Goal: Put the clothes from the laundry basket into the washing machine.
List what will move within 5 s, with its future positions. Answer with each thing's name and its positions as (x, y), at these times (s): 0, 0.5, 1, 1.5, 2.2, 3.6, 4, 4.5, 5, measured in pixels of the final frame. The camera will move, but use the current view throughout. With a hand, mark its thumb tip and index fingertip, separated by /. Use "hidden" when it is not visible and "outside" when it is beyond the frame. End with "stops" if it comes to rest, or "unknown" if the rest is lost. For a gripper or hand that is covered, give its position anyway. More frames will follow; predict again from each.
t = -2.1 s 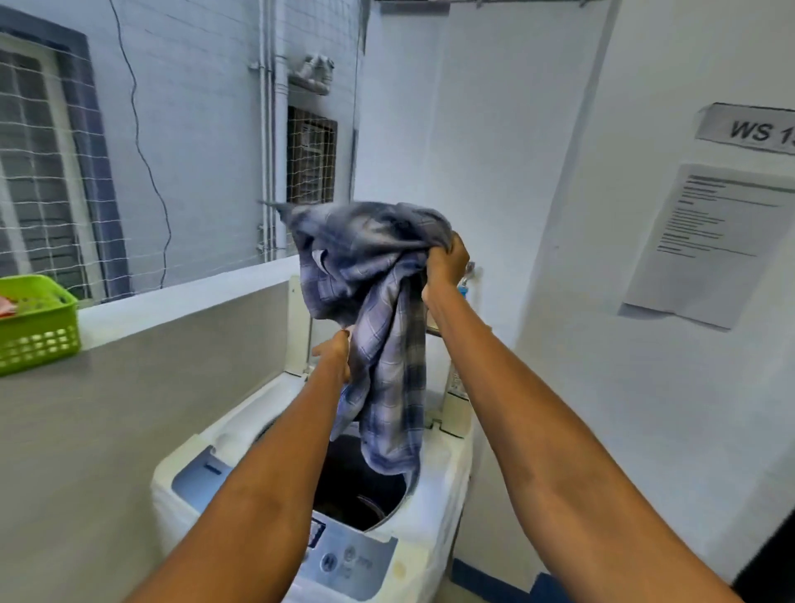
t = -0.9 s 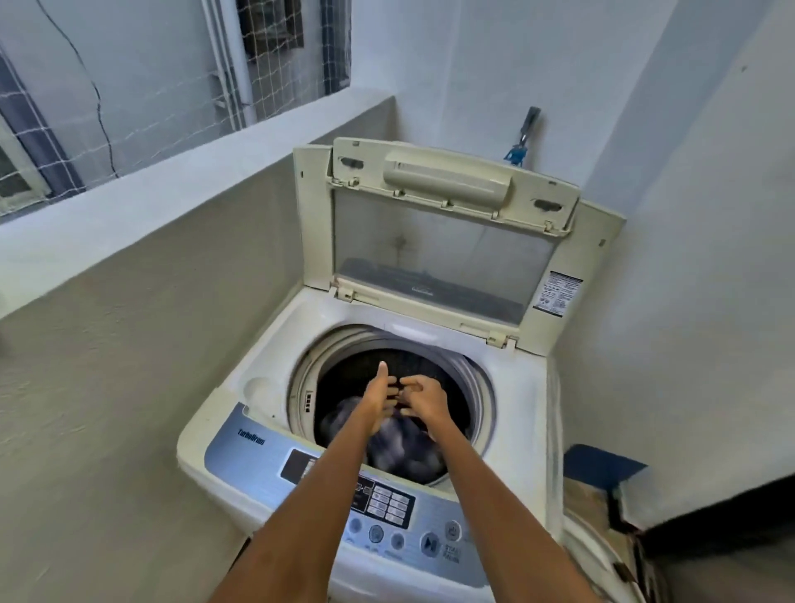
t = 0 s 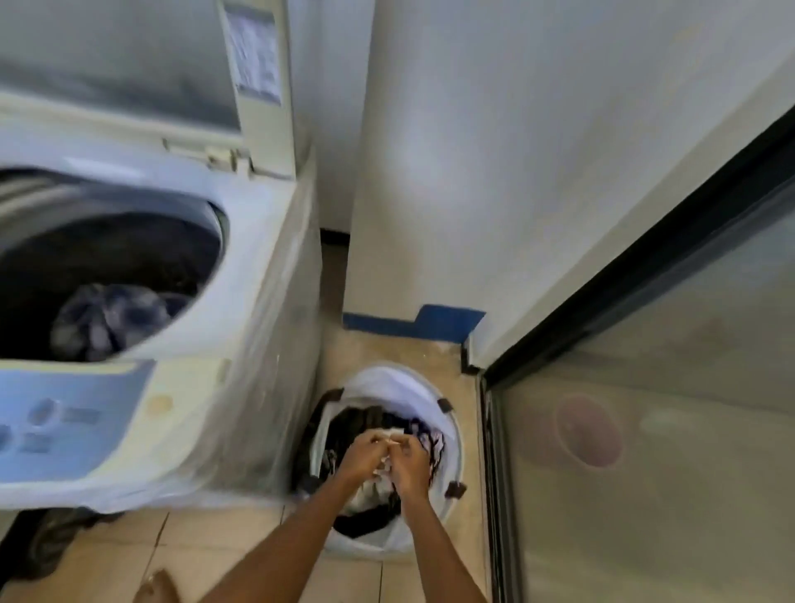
black and white leaf-print pants: (430, 450) (410, 452) (417, 413) (417, 365) (437, 141) (404, 208) (375, 247) (371, 224) (280, 126)
left hand: (382, 446)/(392, 448) (382, 474)/(374, 460) (404, 430)/(384, 418) (485, 176)/(508, 187) (406, 59)/(420, 69) outside outside outside outside
right hand: (388, 449)/(382, 444) (400, 466)/(422, 455) (431, 373)/(421, 377) (486, 316)/(497, 255) outside outside (598, 28)/(598, 65) outside outside

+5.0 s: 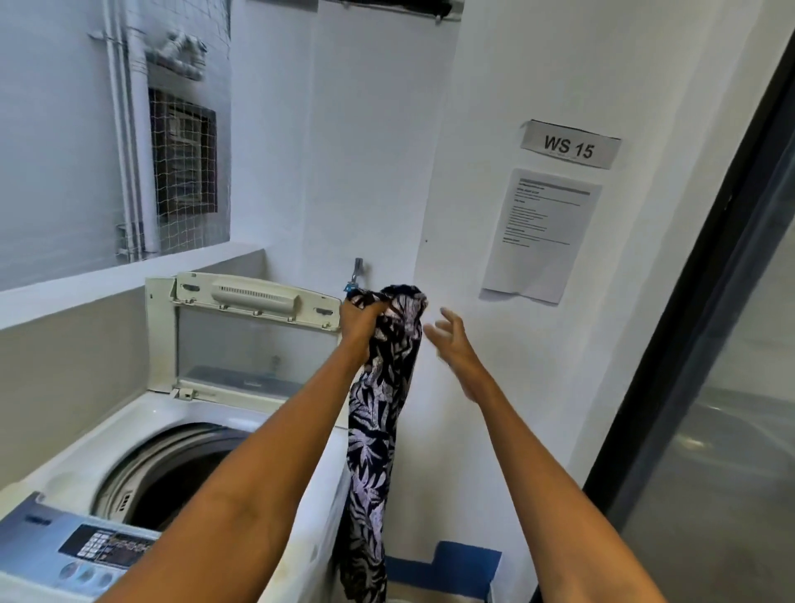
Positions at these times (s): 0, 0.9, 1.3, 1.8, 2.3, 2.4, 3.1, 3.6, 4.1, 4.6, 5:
black and white leaf-print pants: (375, 429) (282, 335) (229, 343) (214, 488) (239, 534) stops
white garment with buttons: outside outside outside outside outside outside outside outside outside (445, 522) (413, 476)
left hand: (390, 307)/(380, 302) (210, 297)/(206, 317) (207, 355)/(201, 382) (207, 417)/(212, 434) (247, 420)/(260, 438) (277, 409)/(291, 423) outside outside (420, 576)/(427, 586) (412, 479)/(407, 451) (422, 372)/(428, 377)
right hand: (420, 329)/(432, 314) (281, 232)/(275, 211) (256, 260)/(249, 246) (210, 443)/(210, 437) (255, 452)/(240, 452) (285, 439)/(276, 435) outside outside outside (477, 460)/(475, 462) (418, 398)/(436, 370)

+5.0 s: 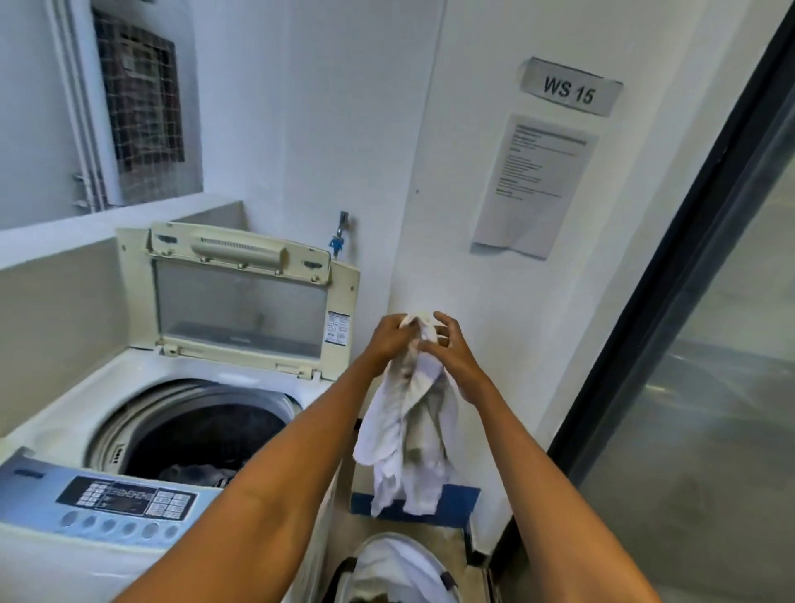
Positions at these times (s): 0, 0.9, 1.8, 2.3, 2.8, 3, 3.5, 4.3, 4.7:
white garment with buttons: (407, 423) (226, 380) (231, 475) stops
olive brown shorts: outside outside outside outside outside outside (404, 590) (430, 463) (434, 462)
left hand: (417, 323)/(423, 329) (189, 334)/(190, 342) (296, 384)/(304, 397) (417, 523)/(421, 526) outside outside (396, 546)/(407, 549) (482, 335)/(470, 325) (479, 290)/(456, 271)
right hand: (413, 348)/(431, 322) (244, 327)/(242, 323) (305, 403)/(301, 405) (412, 537)/(406, 540) outside outside (429, 590)/(416, 600) (477, 377)/(495, 353) (474, 306)/(470, 297)

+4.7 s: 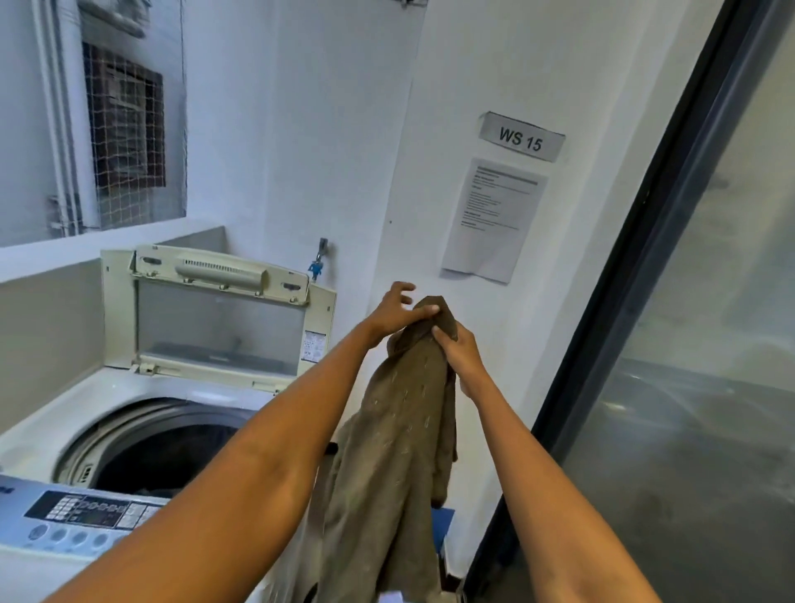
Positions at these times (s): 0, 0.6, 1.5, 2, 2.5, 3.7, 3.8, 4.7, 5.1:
olive brown shorts: (395, 460) (393, 417) (378, 369) (298, 331) (211, 385) (182, 494) (168, 490) stops
left hand: (437, 308)/(419, 292) (405, 311)/(415, 314) (338, 306)/(330, 298) (299, 227)/(305, 226) (181, 293)/(174, 291) (206, 433)/(209, 439) (229, 409)/(232, 417) outside outside
right hand: (434, 323)/(431, 315) (433, 354)/(442, 319) (428, 262)/(419, 251) (327, 235)/(321, 222) (219, 307)/(232, 293) (216, 449)/(214, 442) (237, 427)/(231, 421) outside outside

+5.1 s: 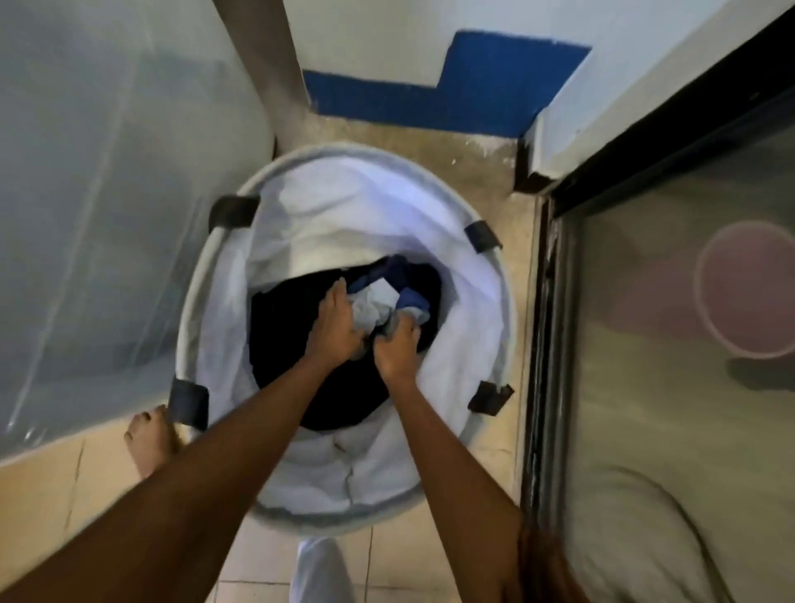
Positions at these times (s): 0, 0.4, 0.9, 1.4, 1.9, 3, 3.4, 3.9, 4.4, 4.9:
grey and blue polo shirt: (385, 302) (386, 302) (322, 227) hidden hidden hidden hidden hidden hidden hidden
left hand: (366, 330)/(339, 284) (345, 300)/(359, 306) unknown
right hand: (383, 335)/(399, 315) (411, 321)/(431, 316) (352, 96)/(397, 50) unknown

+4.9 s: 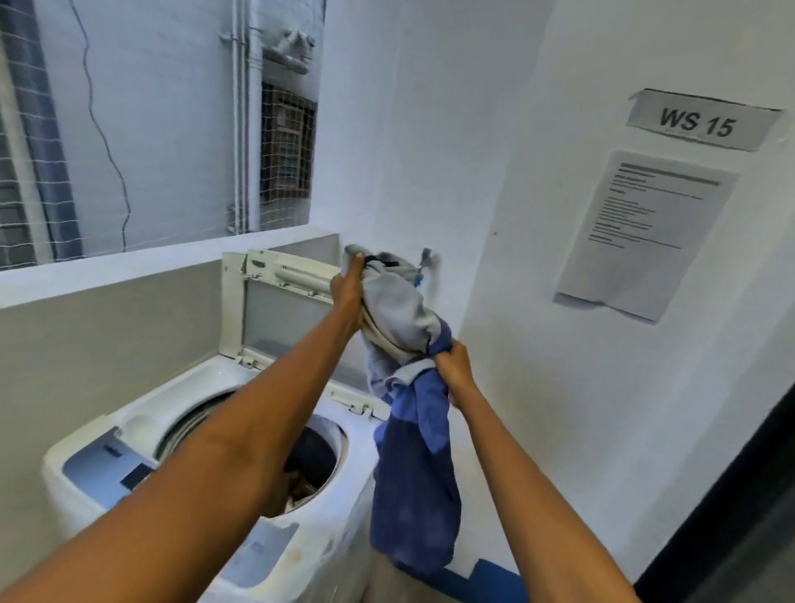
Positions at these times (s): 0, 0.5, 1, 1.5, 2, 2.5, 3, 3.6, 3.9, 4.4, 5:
grey and blue polo shirt: (410, 398) (287, 307) (271, 413) (260, 480) (249, 487) stops
left hand: (366, 255)/(370, 273) (259, 207)/(266, 231) (248, 338)/(243, 348) (245, 458)/(238, 451) (342, 409)/(350, 411) (464, 534)/(471, 544) outside outside outside outside (420, 589)/(420, 594)
right hand: (431, 348)/(426, 345) (337, 259)/(328, 251) (299, 397)/(298, 398) (263, 493)/(260, 491) (356, 423)/(355, 419) (470, 548)/(465, 543) outside outside outside outside outside

